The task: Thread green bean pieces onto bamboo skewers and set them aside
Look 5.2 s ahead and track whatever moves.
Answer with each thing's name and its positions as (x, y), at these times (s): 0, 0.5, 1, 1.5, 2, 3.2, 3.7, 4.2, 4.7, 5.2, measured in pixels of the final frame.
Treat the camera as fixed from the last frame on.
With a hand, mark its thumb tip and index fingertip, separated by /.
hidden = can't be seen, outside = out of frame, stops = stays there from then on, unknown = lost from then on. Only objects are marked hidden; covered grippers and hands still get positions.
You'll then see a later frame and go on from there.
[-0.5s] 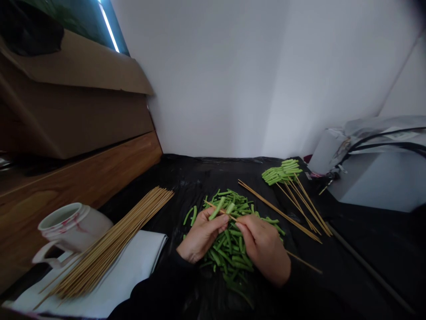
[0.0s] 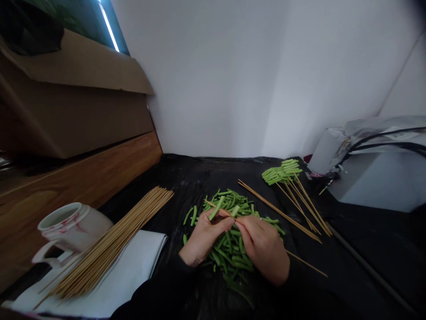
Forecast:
bamboo skewer with green bean pieces: (236, 219) (237, 217) (237, 217) (255, 203) (252, 204) (241, 212) (241, 211) (240, 212) stops
green bean piece: (217, 209) (222, 205) (231, 210) (248, 198) (246, 200) (234, 210) stops
left hand: (235, 221)/(233, 221) (223, 207)/(226, 209) (233, 215)/(233, 219) (242, 226)/(240, 227) (250, 250)/(246, 245) (209, 203)/(210, 195) (211, 202)/(212, 195) (211, 201)/(211, 197) (212, 202)/(211, 197) (214, 204)/(213, 199)
right hand: (242, 223)/(236, 228) (244, 223)/(239, 231) (241, 224)/(237, 230) (254, 208)/(253, 211) (253, 208)/(252, 215) (246, 216)/(242, 221) (246, 217)/(244, 225) (246, 218)/(244, 226) (245, 220)/(239, 225) (246, 219)/(243, 227)

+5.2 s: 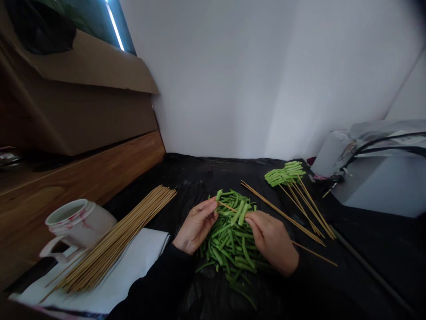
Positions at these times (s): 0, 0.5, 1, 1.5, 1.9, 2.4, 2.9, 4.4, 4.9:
bamboo skewer with green bean pieces: (244, 216) (243, 218) (243, 219) (243, 220) (243, 220) (241, 220) (258, 203) (249, 217) (247, 209)
green bean piece: (238, 212) (237, 214) (237, 215) (237, 216) (237, 216) (235, 217) (253, 200) (245, 215) (242, 206)
green bean piece: (218, 196) (219, 197) (220, 198) (221, 199) (222, 199) (233, 211) (251, 196) (240, 214) (239, 204)
left hand: (217, 204)/(217, 199) (218, 205)/(218, 200) (220, 205)/(220, 201) (222, 206)/(222, 202) (222, 207)/(222, 204) (230, 214)/(230, 212) (233, 214)/(234, 210) (239, 231)/(242, 232) (238, 223)/(239, 212)
right hand: (250, 220)/(246, 227) (248, 220)/(245, 228) (248, 221)/(246, 231) (247, 221)/(247, 232) (247, 222)/(247, 232) (245, 222)/(242, 230) (260, 209)/(259, 215) (253, 218)/(256, 222) (248, 215)/(249, 220)

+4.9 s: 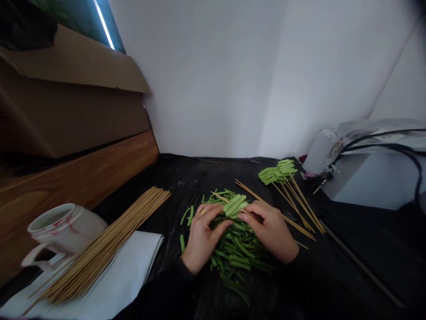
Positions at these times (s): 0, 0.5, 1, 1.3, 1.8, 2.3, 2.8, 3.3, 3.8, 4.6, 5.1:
bamboo skewer with green bean pieces: (240, 208) (240, 206) (237, 210) (236, 211) (237, 211) (236, 211) (235, 212) (235, 214) stops
green bean piece: (235, 205) (235, 204) (231, 209) (231, 209) (231, 209) (231, 209) (230, 210) (230, 211) (231, 213) stops
green bean piece: (232, 203) (230, 202) (226, 207) (226, 207) (227, 207) (226, 208) (226, 208) (226, 210) stops
green bean piece: hidden (212, 203) (207, 198) (207, 198) (208, 199) (207, 199) (208, 200) (209, 201) (211, 201) (214, 201) (221, 208)
left hand: (231, 222)/(232, 211) (215, 204)/(216, 200) (207, 201)/(206, 197) (207, 201)/(207, 197) (207, 199)/(208, 194) (207, 200)/(207, 195) (208, 201)/(207, 198) (210, 201)/(211, 201) (213, 203)/(214, 203) (215, 205)/(217, 208) (221, 211)/(222, 214)
right hand: (241, 214)/(242, 219) (247, 211)/(240, 210) (243, 216)/(238, 219) (243, 216)/(239, 219) (244, 216)/(240, 220) (244, 216)/(239, 221) (244, 218)/(238, 222) (243, 218)/(237, 223) (243, 218)/(238, 224) (240, 220)/(236, 227) (241, 221)/(237, 230)

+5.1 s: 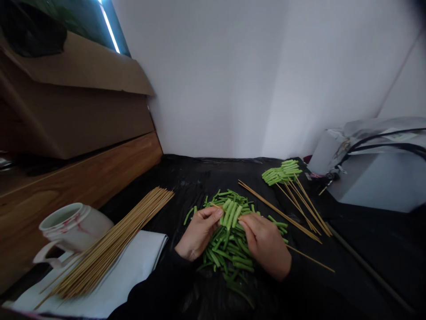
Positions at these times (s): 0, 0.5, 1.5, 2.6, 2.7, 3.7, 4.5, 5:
bamboo skewer with green bean pieces: (238, 217) (251, 203) (249, 203) (240, 213) (240, 213) (240, 215) stops
green bean piece: (232, 215) (246, 199) (244, 200) (234, 212) (234, 212) (235, 212) stops
green bean piece: (228, 212) (241, 196) (239, 198) (230, 209) (230, 209) (231, 210) (230, 211) (229, 213)
green bean piece: (224, 209) (237, 195) (235, 196) (226, 208) stops
green bean piece: hidden hidden (230, 214) (212, 198) (212, 198) (215, 199) (217, 199) (220, 203)
left hand: (224, 212)/(225, 215) (224, 211)/(224, 208) (231, 218)/(232, 215) (211, 202)/(211, 197) (210, 201)/(211, 197) (214, 204)/(215, 202) (217, 205)/(218, 205) (220, 207)/(220, 209)
right hand: (244, 222)/(240, 231) (255, 208)/(249, 209) (255, 209)/(249, 210) (246, 217)/(241, 222) (247, 217)/(241, 223) (246, 219)/(244, 228) (246, 220)/(240, 227) (244, 221)/(240, 228)

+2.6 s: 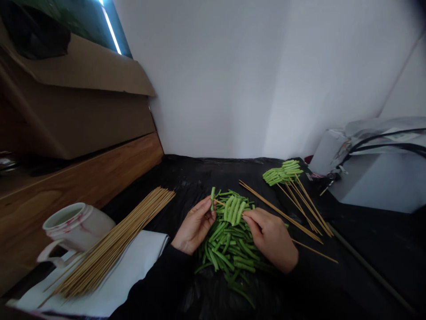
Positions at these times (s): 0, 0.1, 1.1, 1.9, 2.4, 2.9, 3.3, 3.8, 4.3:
bamboo skewer with green bean pieces: (241, 213) (241, 213) (242, 215) (241, 217) (240, 218) (239, 218) (254, 202) (251, 205) (248, 206)
green bean piece: (236, 212) (236, 212) (236, 212) (236, 214) (235, 215) (233, 215) (248, 198) (245, 201) (243, 203)
green bean piece: (232, 209) (232, 209) (232, 210) (231, 211) (230, 213) (229, 212) (245, 196) (241, 198) (239, 200)
green bean piece: (227, 208) (227, 208) (228, 208) (227, 209) (227, 210) (225, 209) (241, 193) (237, 196) (235, 198)
green bean piece: (213, 198) (213, 198) (216, 199) (218, 198) (222, 203) (222, 203) (238, 189) (233, 194) (231, 195)
left hand: (213, 202)/(213, 197) (212, 201)/(212, 197) (216, 204)/(216, 202) (218, 205)/(219, 205) (221, 207)/(222, 209) (223, 207)/(224, 209) (221, 206)/(222, 205) (226, 216)/(228, 210) (224, 215)/(226, 206)
right hand: (248, 217)/(242, 222) (248, 217)/(243, 222) (247, 219)/(245, 228) (247, 220)/(242, 227) (246, 221)/(241, 227) (244, 221)/(241, 230) (258, 207)/(253, 209) (256, 208)/(250, 211) (253, 210)/(248, 213)

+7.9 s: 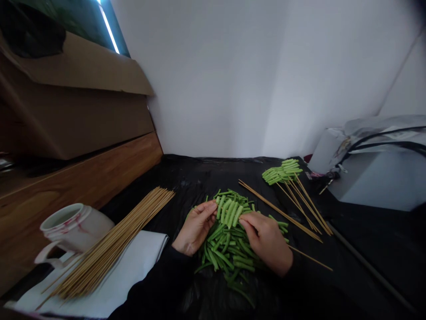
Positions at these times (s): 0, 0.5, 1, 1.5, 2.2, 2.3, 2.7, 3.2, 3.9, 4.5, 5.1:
bamboo skewer with green bean pieces: (238, 217) (236, 217) (223, 206) (245, 181) (282, 182) (280, 183) stops
green bean piece: (233, 214) (231, 215) (214, 202) (235, 176) hidden hidden hidden hidden hidden hidden hidden
green bean piece: (228, 212) (227, 213) (210, 202) (231, 174) hidden hidden hidden hidden hidden hidden hidden
green bean piece: (224, 211) (223, 211) (207, 200) (226, 171) hidden hidden hidden hidden hidden hidden hidden
green bean piece: (220, 208) (219, 205) (203, 194) (223, 168) hidden hidden hidden hidden hidden hidden hidden
green bean piece: (217, 201) (213, 206) (199, 195) (221, 169) hidden hidden hidden hidden hidden hidden hidden
bare bamboo skewer: hidden hidden hidden hidden hidden hidden hidden (267, 202) (270, 195) (261, 195) (251, 199)
green bean piece: hidden hidden hidden hidden hidden hidden hidden hidden hidden (214, 233) (210, 198)
left hand: (218, 205)/(217, 203) (222, 207)/(220, 208) (207, 197)/(205, 198) (212, 202)/(211, 194) (216, 206)/(218, 201) (216, 206)/(218, 201) (217, 206)/(217, 201) (218, 205)/(218, 202) (226, 227)/(221, 228) (220, 237)/(218, 232) (215, 205)/(212, 201)
right hand: (244, 221)/(240, 228) (242, 221)/(237, 227) (247, 216)/(242, 217) (270, 198)/(264, 197) (300, 200)/(292, 194) (299, 199)/(291, 195) (278, 199)/(278, 201) (276, 207)/(275, 208) (279, 199)/(275, 199) (267, 200)/(263, 197) (260, 205)/(256, 202)

